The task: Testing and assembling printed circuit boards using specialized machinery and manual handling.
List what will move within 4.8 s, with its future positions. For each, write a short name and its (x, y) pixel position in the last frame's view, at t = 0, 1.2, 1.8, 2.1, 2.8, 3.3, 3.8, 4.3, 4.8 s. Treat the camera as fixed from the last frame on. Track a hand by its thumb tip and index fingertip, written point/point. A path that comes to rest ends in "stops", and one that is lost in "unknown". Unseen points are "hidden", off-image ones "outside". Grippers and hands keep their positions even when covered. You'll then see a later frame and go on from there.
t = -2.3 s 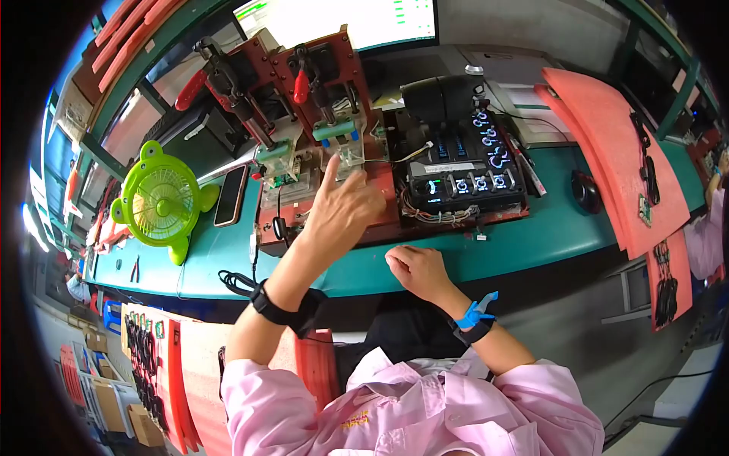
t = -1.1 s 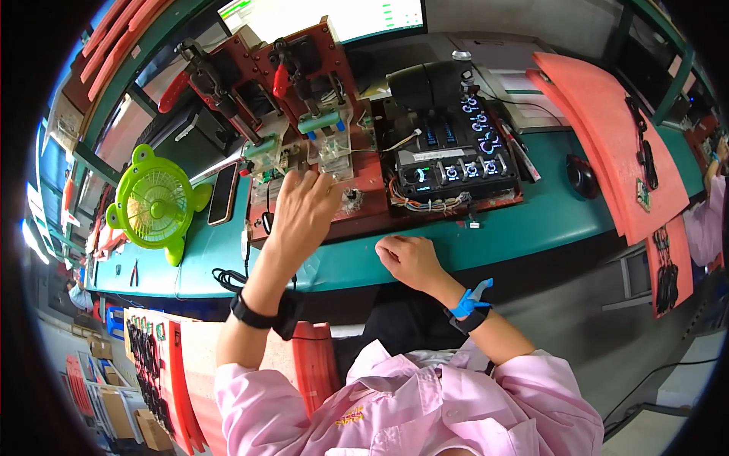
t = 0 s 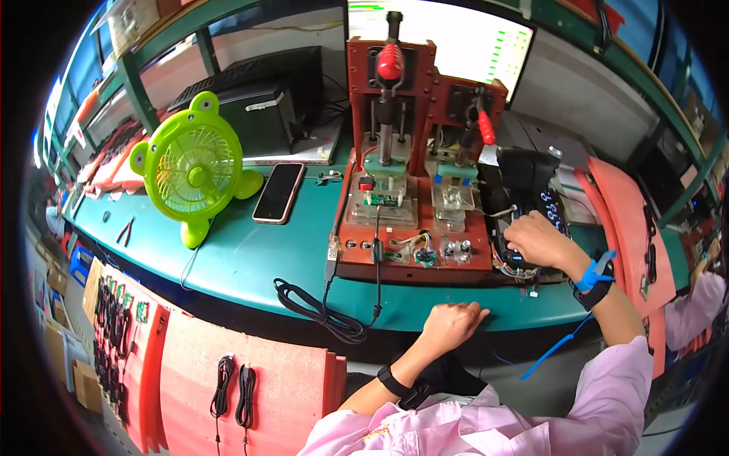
left hand: (486, 313)/(468, 318) (480, 309)/(462, 315) (475, 308)/(457, 316) (407, 199)/(387, 215) (339, 1)/(341, 29) (440, 276)/(431, 275) (473, 313)/(454, 319) stops
right hand: (513, 246)/(519, 244) (548, 252)/(549, 249) (564, 233)/(565, 223) (495, 311)/(499, 311) (461, 306)/(466, 309) (473, 310)/(476, 310) (501, 241)/(511, 237) (499, 241)/(499, 236) (507, 244)/(505, 237)

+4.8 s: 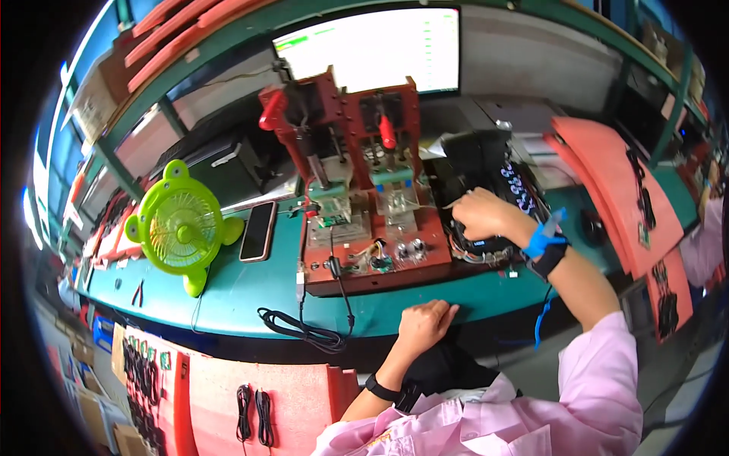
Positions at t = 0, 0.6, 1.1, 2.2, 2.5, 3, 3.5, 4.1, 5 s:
right hand: (472, 229)/(470, 222) (465, 224)/(478, 218) (506, 234)/(504, 217) (528, 200)/(528, 187) (519, 206)/(518, 199) (519, 203)/(524, 203) (523, 194)/(526, 192) (516, 189)/(512, 184) (505, 164)/(505, 157)

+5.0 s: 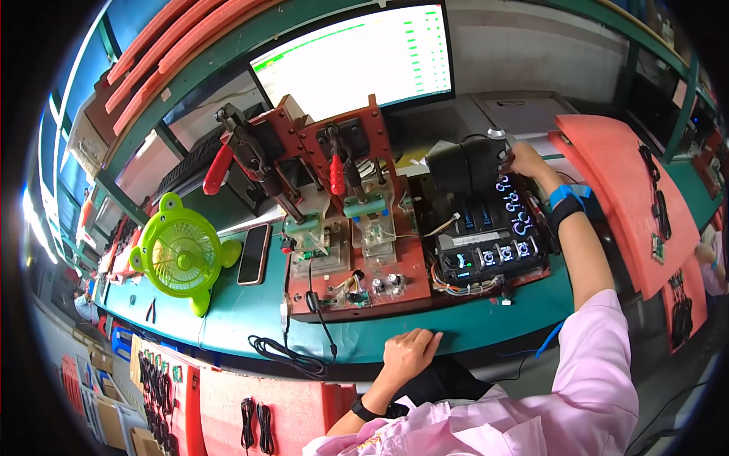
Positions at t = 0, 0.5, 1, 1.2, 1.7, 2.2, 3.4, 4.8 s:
red-handled toggle clamp lever: (218, 168) (218, 168) (218, 168) (218, 168) (218, 168) (218, 168) (218, 168) (226, 150)
black throttle lever: (445, 165) (445, 165) (436, 159) (439, 161) (442, 199) (447, 163) stops
left hand: (438, 334)/(426, 343) (447, 340)/(433, 344) (445, 341)/(434, 345) (445, 340)/(434, 344) (441, 333)/(430, 337) (444, 336)/(432, 340) (421, 350)/(408, 354) (194, 140)/(221, 176)
right hand: (506, 172)/(507, 164) (510, 106)/(510, 83) (405, 143)/(426, 143) (406, 143)/(430, 144) (416, 181)/(429, 151) (444, 156)/(420, 117) (426, 122)/(445, 133) (430, 121)/(449, 138)

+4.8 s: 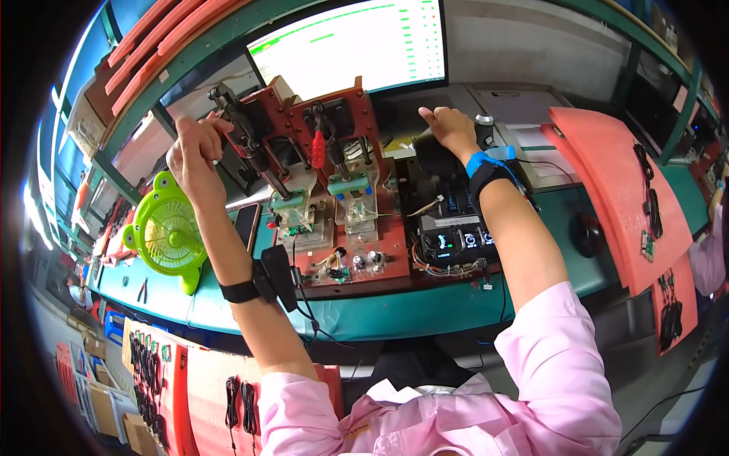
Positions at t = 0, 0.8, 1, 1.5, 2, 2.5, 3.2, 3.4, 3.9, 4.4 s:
black throttle lever with silver knob: (469, 141) (469, 142) (472, 143) (483, 165) (473, 143) (466, 146) (463, 146) (466, 145) (481, 172) (471, 144)
left hand: (187, 118)/(210, 152) (190, 122)/(211, 153) (193, 117)/(216, 145) (198, 111)/(217, 144) (199, 127)/(222, 146) (176, 137)/(207, 155) (180, 138)/(209, 153) stops
right hand: (419, 107)/(437, 125) (419, 108)/(437, 123) (423, 106)/(444, 117) (460, 232)/(477, 184) (421, 122)/(442, 127) (421, 119)/(438, 132) (415, 119)/(435, 128) (424, 112)/(443, 124) (445, 187)/(465, 154) (466, 141)/(449, 98)

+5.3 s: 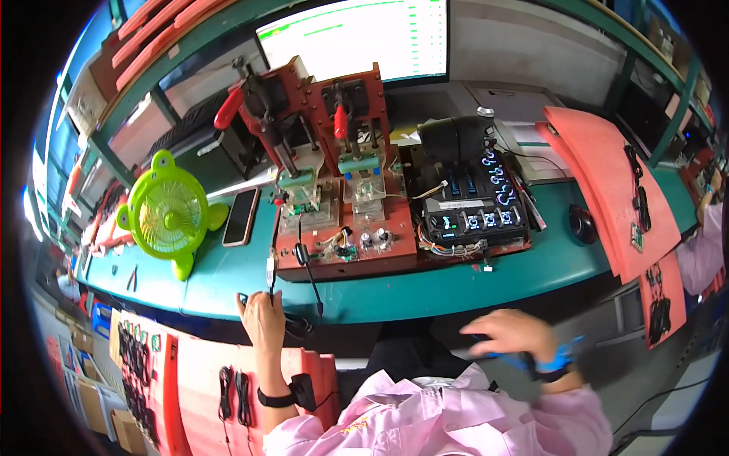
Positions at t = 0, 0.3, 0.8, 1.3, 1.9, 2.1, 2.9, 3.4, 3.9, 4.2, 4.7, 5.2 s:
green circuit board with black USB cable: (302, 254) (314, 245) (318, 245) (318, 250) (310, 250) stops
red-handled toggle clamp lever: (229, 108) (229, 108) (229, 108) (229, 108) (229, 108) (229, 108) (229, 108) (227, 88) (223, 90) (228, 102) stops
left hand: (282, 293)/(271, 303) (278, 288)/(274, 306) (285, 285)/(280, 302) (276, 278)/(271, 297) (404, 290)/(389, 301) (416, 289)/(399, 299) (264, 292)/(257, 277) (191, 44)/(215, 60) (191, 71)/(220, 81) (222, 106)/(223, 96) (272, 274)/(265, 279) (276, 286)/(271, 293)
right hand: (475, 353)/(468, 332) (376, 300)/(379, 295) (384, 289)/(386, 290) (381, 296)/(383, 296) (444, 273)/(450, 272) (499, 175)/(500, 177) (441, 270)/(451, 261) (394, 303)/(404, 301) (394, 301)/(403, 299) (389, 300)/(398, 298) (393, 299)/(404, 300) (400, 296)/(408, 297)

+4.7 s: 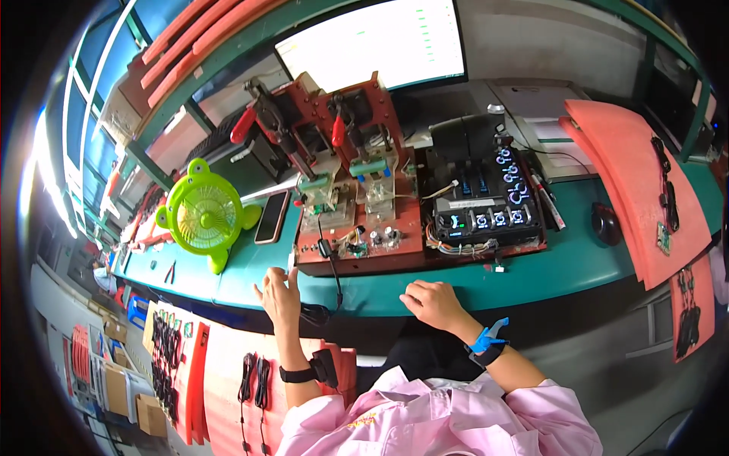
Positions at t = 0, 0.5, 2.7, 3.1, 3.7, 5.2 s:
green circuit board with black USB cable: (325, 249) (329, 247) hidden (327, 252) (325, 251) (307, 245)
right hand: (404, 299)/(415, 300) (410, 297)/(418, 298) (407, 300)/(417, 302) (407, 300)/(417, 302) (382, 302)/(387, 300) (319, 304)/(318, 307)

